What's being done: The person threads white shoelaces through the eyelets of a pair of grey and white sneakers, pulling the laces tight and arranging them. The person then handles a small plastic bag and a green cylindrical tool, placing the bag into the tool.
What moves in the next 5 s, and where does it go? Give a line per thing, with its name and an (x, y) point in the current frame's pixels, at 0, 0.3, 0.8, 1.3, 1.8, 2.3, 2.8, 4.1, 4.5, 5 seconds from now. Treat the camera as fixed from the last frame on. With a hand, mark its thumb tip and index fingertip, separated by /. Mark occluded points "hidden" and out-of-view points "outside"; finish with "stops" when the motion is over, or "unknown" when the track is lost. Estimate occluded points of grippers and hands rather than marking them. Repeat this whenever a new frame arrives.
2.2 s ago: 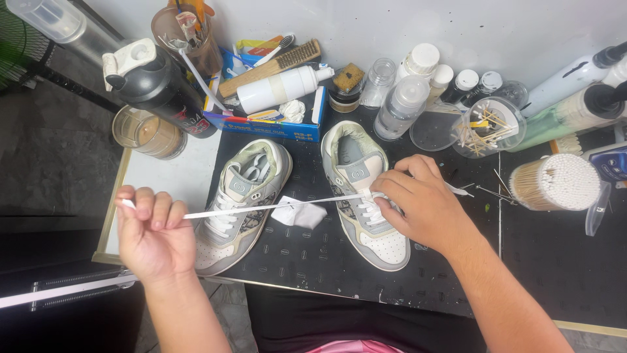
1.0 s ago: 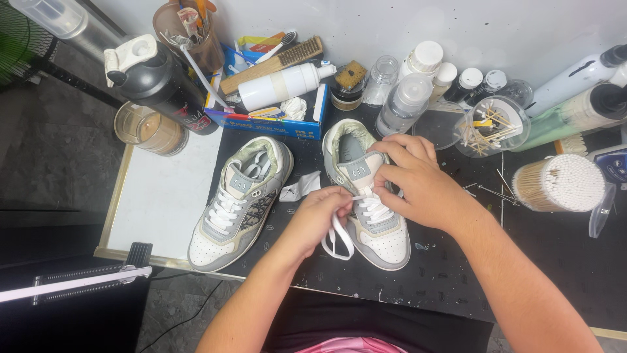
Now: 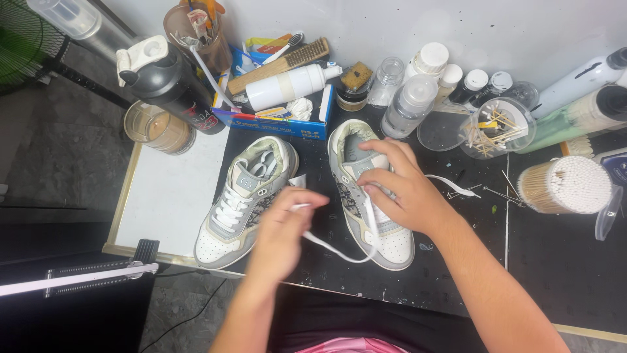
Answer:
white shoelace: (362, 240) (369, 231) (377, 227) (373, 223) (373, 220) (387, 184) (435, 189) (384, 193) stops
left hand: (308, 209)/(322, 206) (344, 205)/(354, 199) (356, 204)/(349, 196) (360, 203)/(350, 204) (359, 200)/(360, 190) (358, 199)/(358, 191) (356, 201)/(357, 189) (358, 207)/(358, 199) (366, 172)/(361, 147) (386, 159)/(388, 147)
right hand: (369, 192)/(365, 185) (372, 203)/(373, 194) (379, 199)/(373, 193) (377, 200)/(372, 193) (378, 195)/(367, 184) (439, 153)/(438, 152) (590, 154)/(583, 157) (398, 185)/(403, 181) (402, 187)/(410, 185) (408, 185)/(416, 183)

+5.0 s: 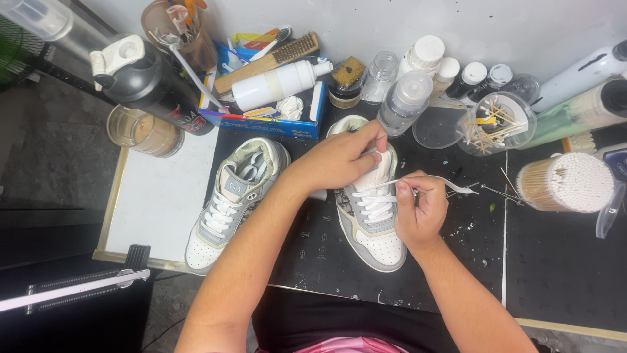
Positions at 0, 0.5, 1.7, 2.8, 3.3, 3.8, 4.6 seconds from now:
white shoelace: (378, 190) (380, 188) (374, 195) (371, 208) stops
left hand: (377, 158)/(379, 145) (378, 160)/(381, 153) (234, 188)/(226, 150) (349, 212)/(361, 199) (358, 205)/(357, 196) (360, 199)/(357, 193) (364, 206)/(392, 131)
right hand: (401, 184)/(409, 182) (415, 179)/(423, 180) (464, 186)/(465, 176) (385, 220)/(381, 206) (381, 193)/(362, 155) (377, 193)/(370, 166) (383, 202)/(382, 176)

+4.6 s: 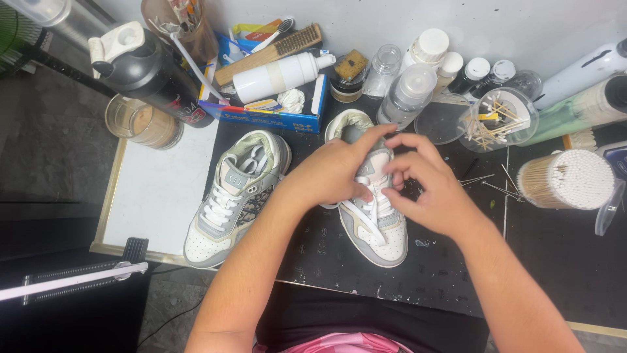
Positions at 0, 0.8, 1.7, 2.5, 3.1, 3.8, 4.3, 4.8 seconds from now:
white shoelace: (372, 206) (365, 206) (380, 190) (424, 191) (399, 187) (380, 193) (382, 197) (375, 196)
left hand: (365, 201)/(395, 125) (372, 195)/(397, 147) (367, 191)/(400, 147) (369, 182)/(400, 145) (363, 191)/(402, 146) (363, 191)/(403, 146) (366, 188)/(399, 148) (363, 186)/(400, 147)
right hand: (385, 198)/(385, 172) (396, 188)/(400, 180) (431, 168)/(433, 165) (596, 144)/(602, 134) (412, 179)/(418, 179) (398, 193)/(404, 186) (386, 201)/(395, 195) (392, 201)/(387, 195)

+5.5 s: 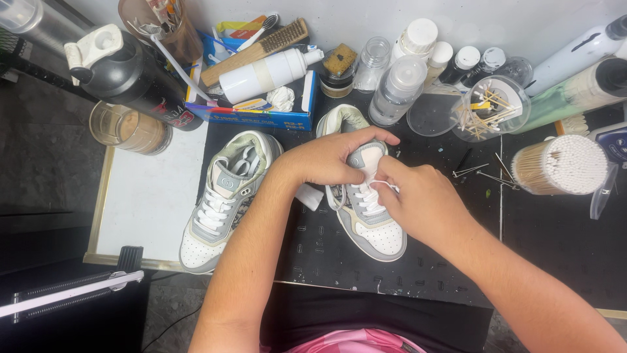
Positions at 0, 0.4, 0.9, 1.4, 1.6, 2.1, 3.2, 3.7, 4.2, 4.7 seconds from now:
white shoelace: (372, 192) (371, 194) (370, 195) (368, 198) (368, 197) (375, 197) (388, 193) (387, 190) (383, 194) (381, 198)
left hand: (359, 183)/(396, 141) (367, 178)/(398, 140) (369, 169)/(391, 131) (379, 166)/(390, 137) (380, 163)/(389, 130) (377, 163)/(384, 129) (382, 200)/(379, 182) (377, 191)/(376, 175) (375, 191)/(376, 177) (374, 190)/(371, 181)
right hand: (376, 188)/(382, 185) (377, 192)/(388, 195) (386, 197)/(390, 188) (379, 197)/(382, 188) (379, 188)/(382, 182) (394, 179)/(401, 175) (419, 180)/(412, 171) (397, 182)/(406, 172) (389, 187)/(394, 181) (388, 188)/(391, 178)

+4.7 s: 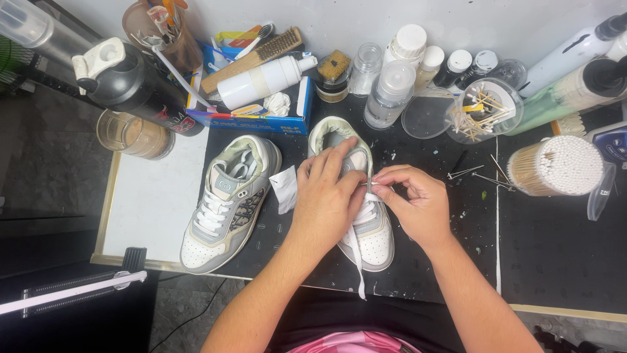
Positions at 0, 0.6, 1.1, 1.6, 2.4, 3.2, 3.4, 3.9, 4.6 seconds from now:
white shoelace: (369, 200) (358, 195) (343, 186) (348, 195) (355, 194) (350, 196) (353, 198) (358, 197) (349, 189)
left hand: (361, 193)/(358, 184) (319, 163)/(323, 164) (208, 136)/(218, 137) (329, 200)/(330, 187) (334, 133)/(333, 137) (333, 130)/(331, 130) (350, 122)/(345, 121) (326, 112)/(334, 123) (251, 185)/(255, 175)
right hand: (377, 191)/(379, 181) (379, 191)/(371, 168) (382, 187)/(379, 181) (373, 197)/(378, 189) (370, 193)/(374, 190) (342, 229)/(356, 218) (364, 207)/(369, 208) (398, 195)/(396, 196) (426, 157)/(423, 147)

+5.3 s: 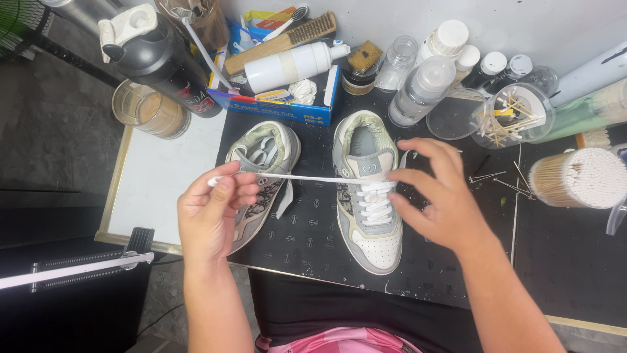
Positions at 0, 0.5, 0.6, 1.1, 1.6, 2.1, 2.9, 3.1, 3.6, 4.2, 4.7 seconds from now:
white shoelace: (353, 182) (324, 195) (333, 212) (358, 202) (357, 202) (359, 200) (355, 202) (354, 202) (391, 178) (384, 189) (386, 180)
left hand: (228, 178)/(236, 165) (207, 179)/(206, 159) (244, 182)/(243, 164) (347, 194)/(344, 201) (348, 185)/(341, 192) (357, 192)/(336, 189) (346, 193)/(351, 170) (345, 191)/(347, 176) (345, 193)/(350, 175) (381, 162)/(382, 149) (391, 164)/(391, 154)
right hand: (392, 199)/(392, 178) (366, 200)/(367, 191) (364, 207)/(366, 193) (371, 191)/(365, 182) (370, 192)/(363, 184) (367, 190)/(361, 182) (363, 192)/(358, 180) (360, 194)/(354, 180) (533, 137)/(533, 137) (410, 197)/(415, 184) (418, 162)/(420, 161)

